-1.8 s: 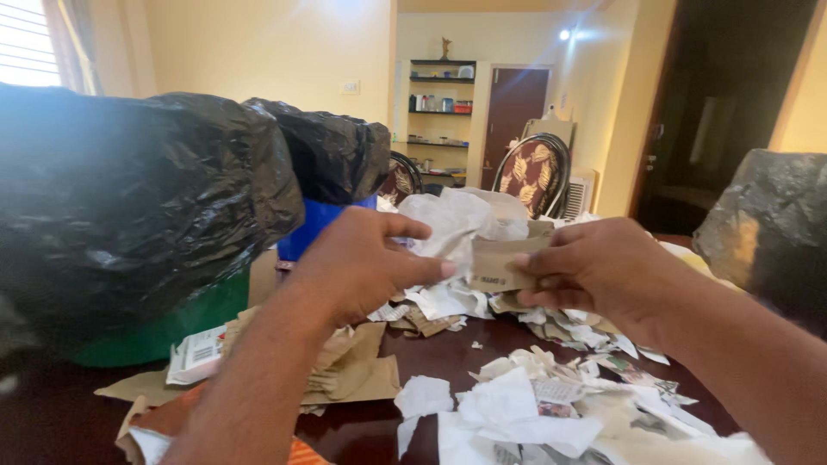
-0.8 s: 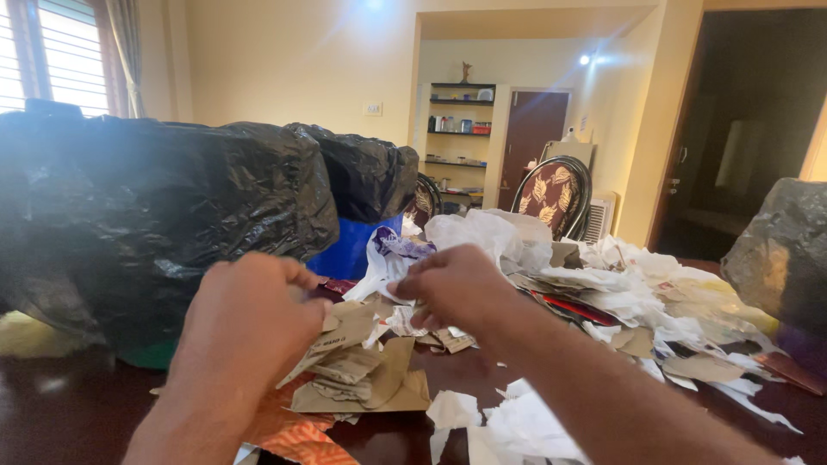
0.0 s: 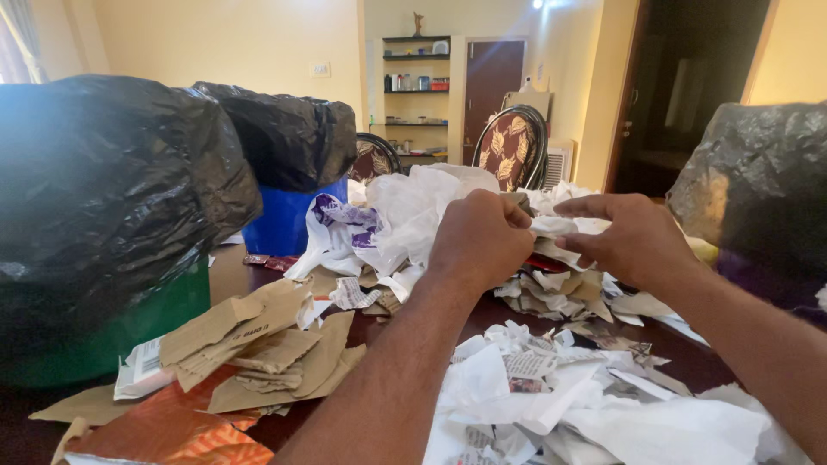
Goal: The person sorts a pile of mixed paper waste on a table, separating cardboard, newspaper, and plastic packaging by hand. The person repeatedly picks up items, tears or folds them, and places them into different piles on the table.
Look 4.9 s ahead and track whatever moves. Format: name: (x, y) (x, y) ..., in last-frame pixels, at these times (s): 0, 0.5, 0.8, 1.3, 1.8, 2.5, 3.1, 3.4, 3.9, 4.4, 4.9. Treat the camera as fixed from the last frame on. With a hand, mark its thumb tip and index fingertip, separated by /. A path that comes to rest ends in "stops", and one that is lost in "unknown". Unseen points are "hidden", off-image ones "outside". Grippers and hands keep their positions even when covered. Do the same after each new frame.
crumpled white tissue: (553, 229) (556, 207) (557, 217) (539, 244) (548, 238) (573, 387) (578, 392) (571, 385) stops
left hand: (522, 234)/(523, 227) (507, 227)/(495, 206) (569, 244)/(539, 206) (559, 227)/(544, 232) (532, 220)/(525, 218) (487, 310)/(511, 305) (552, 351)/(524, 347) (502, 288)/(505, 282) (499, 310)/(494, 301) (535, 303)/(532, 305) (510, 285)/(513, 281)
right hand: (557, 244)/(565, 215) (608, 192)/(603, 204) (590, 195)/(583, 215) (563, 220)/(553, 230) (582, 233)/(575, 225) (597, 345)/(571, 346) (605, 342)/(595, 342) (605, 336)/(595, 337) (576, 306)/(577, 306) (579, 308)/(597, 304) (568, 297)/(590, 307)

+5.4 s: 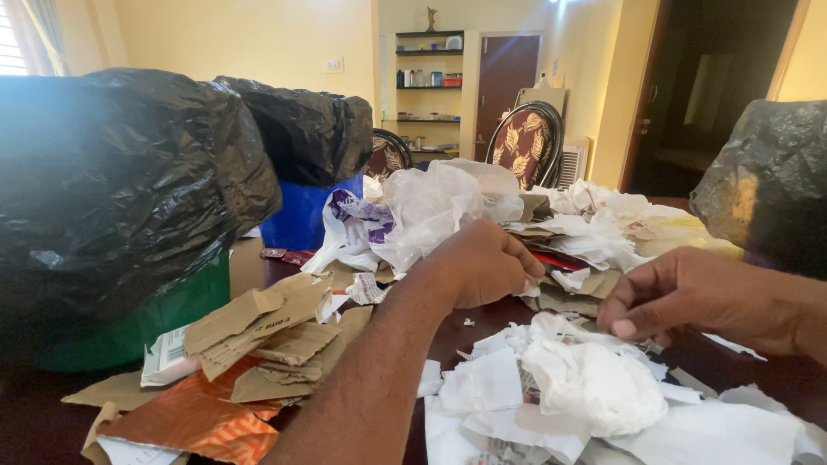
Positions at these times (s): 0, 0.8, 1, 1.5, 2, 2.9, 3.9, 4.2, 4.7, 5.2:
translucent white plastic bag: (445, 200) (445, 200) (467, 186) (440, 189) (512, 155) (704, 152) outside outside hidden hidden
white tissue piece: hidden hidden hidden hidden hidden hidden hidden hidden (570, 227) (578, 204)
left hand: (521, 281)/(536, 277) (490, 217)/(487, 223) (444, 190)/(445, 189) (452, 225)/(372, 136) (469, 180)/(485, 165) (664, 169)/(651, 178) outside (823, 235)/outside (453, 233)/(456, 231) (490, 249)/(491, 243)
right hand: (619, 315)/(620, 316) (567, 275)/(557, 265) (490, 226)/(473, 193) (487, 164)/(483, 167) (502, 184)/(515, 157) (712, 139)/(680, 142) outside outside (569, 241)/(589, 208) (596, 210)/(607, 207)

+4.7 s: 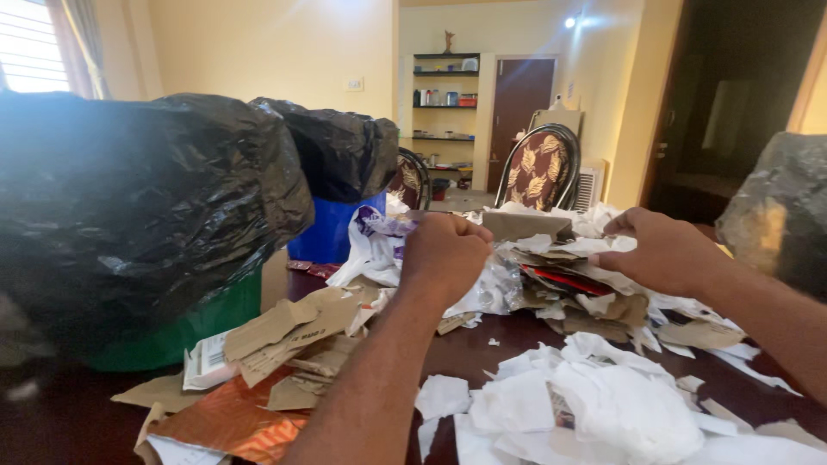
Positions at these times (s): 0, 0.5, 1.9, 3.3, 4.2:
white tissue piece: (597, 247) (606, 224) (614, 359) (614, 359) hidden
flat folded white napkin: hidden hidden (627, 265) (647, 229) (640, 381)
left hand: (484, 247)/(486, 245) (520, 265)/(520, 259) (583, 306)/(569, 288) (589, 248)/(585, 257) (633, 364)/(597, 360)
right hand: (595, 260)/(615, 229) (623, 230)/(633, 228) (630, 272)/(628, 262) (713, 195)/(698, 200) (654, 333)/(658, 345)

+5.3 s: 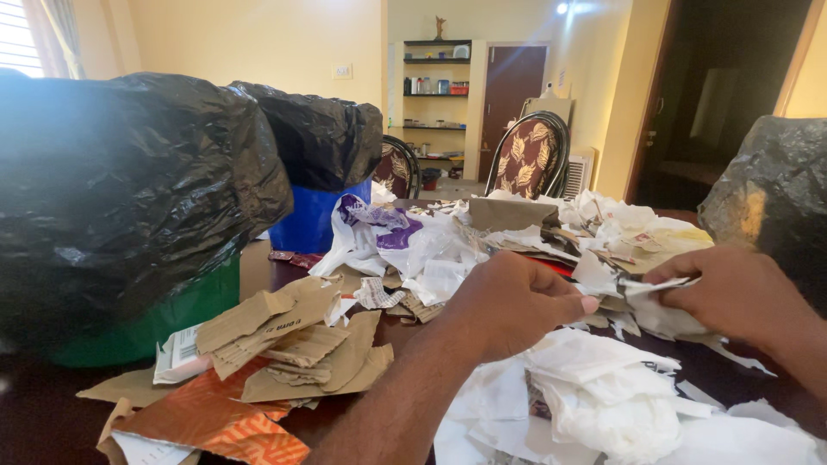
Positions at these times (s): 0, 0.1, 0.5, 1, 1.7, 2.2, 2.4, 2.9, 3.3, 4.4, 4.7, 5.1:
torn white tissue sheet: (662, 305) (666, 295) (639, 252) (570, 348) stops
cardboard piece with serrated edge and red label: hidden hidden hidden hidden (656, 281) (627, 225) (573, 207) (320, 205) (265, 299) (270, 307) stops
plain corrugated cardboard piece: hidden hidden hidden hidden hidden hidden hidden hidden hidden (651, 294) (663, 237) (583, 212)
left hand: (591, 308)/(565, 311) (586, 303)/(562, 304) (574, 272)/(555, 268) (560, 290)/(540, 297) (565, 281)/(546, 290) (551, 263)/(540, 259) (544, 231)/(517, 234) (267, 168)/(285, 188) (214, 314)/(232, 291) (525, 259)/(532, 251) (499, 255)/(503, 244) (530, 226)/(513, 216)
right hand: (661, 301)/(655, 279) (672, 287)/(671, 274) (668, 241)/(653, 243) (598, 292)/(580, 309) (639, 301)/(634, 277) (678, 213)/(677, 210) (639, 196)/(633, 190) (368, 232)/(355, 226) (312, 309)/(290, 310) (643, 305)/(641, 286) (667, 265)/(679, 238) (634, 212)/(629, 212)

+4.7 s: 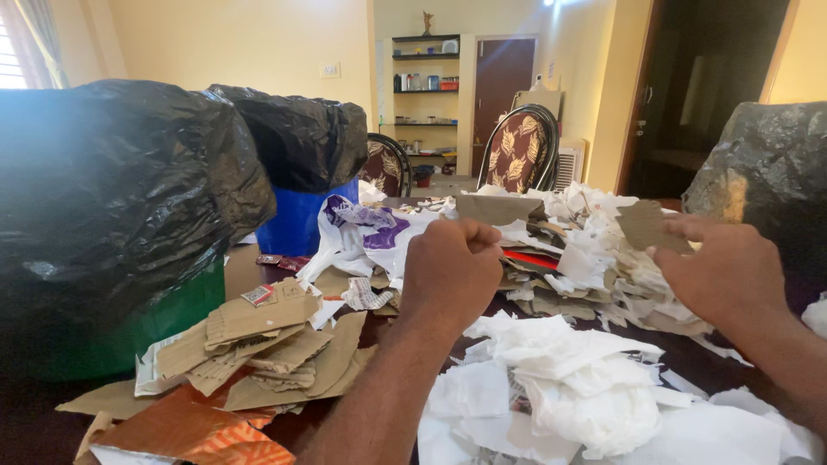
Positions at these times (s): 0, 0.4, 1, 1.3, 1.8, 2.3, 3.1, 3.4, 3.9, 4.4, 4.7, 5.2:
plain corrugated cardboard piece: (653, 229) (572, 206) (278, 288) (280, 305) (255, 308) stops
torn brown paper bag with black lettering: (499, 208) (499, 208) (499, 208) (499, 208) (499, 208) (501, 206) (569, 163) (581, 166) (560, 183) (561, 204) (577, 187) (593, 187)
grey newspaper scrap: hidden hidden hidden hidden hidden hidden (525, 184) (548, 171) (528, 195) (530, 212) (520, 201) (488, 200)
left hand: (491, 251)/(495, 240) (520, 222)/(504, 212) (201, 285)/(208, 273) (208, 318)/(205, 314) (444, 222)/(453, 227) (520, 238)/(522, 230) (493, 223)/(495, 206) (503, 233)/(505, 206) (539, 231)/(493, 141) (516, 202)/(508, 203) (498, 188)/(500, 189) (463, 200)/(469, 201)
right hand: (657, 256)/(669, 229) (622, 205)/(618, 205) (271, 282)/(269, 274) (285, 298)/(294, 301) (549, 229)/(549, 230) (532, 207)/(532, 209) (582, 152)/(597, 129) (595, 156)/(612, 139) (582, 200)/(598, 182) (581, 221)/(595, 205) (603, 211)/(617, 200) (625, 217)/(639, 212)

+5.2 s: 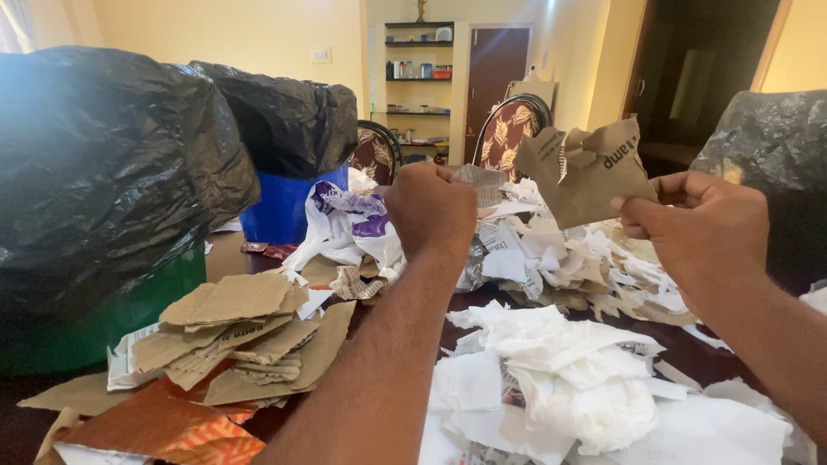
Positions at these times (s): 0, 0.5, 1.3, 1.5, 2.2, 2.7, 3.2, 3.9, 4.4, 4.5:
torn brown paper bag with black lettering: (588, 172) (639, 133) (414, 175) (356, 139) (244, 311) (235, 346) (272, 340) (242, 342) stops
torn newspaper piece with bold print: hidden hidden (499, 265) (499, 265) (499, 265) (499, 265) (499, 265) (499, 265) (514, 269) (516, 265)
left hand: (451, 185)/(457, 186) (502, 192)/(488, 200) (303, 148)/(321, 168) (187, 78)/(230, 139) (133, 315)/(114, 255) (193, 354)/(158, 342) (170, 286)/(153, 245) (459, 261)/(463, 262) (473, 272)/(480, 260) (469, 264)/(475, 255)
right hand: (621, 204)/(636, 199) (650, 187)/(657, 188) (465, 193)/(490, 185) (419, 136)/(426, 151) (265, 289)/(299, 284) (216, 340)/(226, 314) (205, 316)/(211, 286) (551, 273)/(541, 280) (567, 267)/(550, 269) (577, 255)/(563, 260)

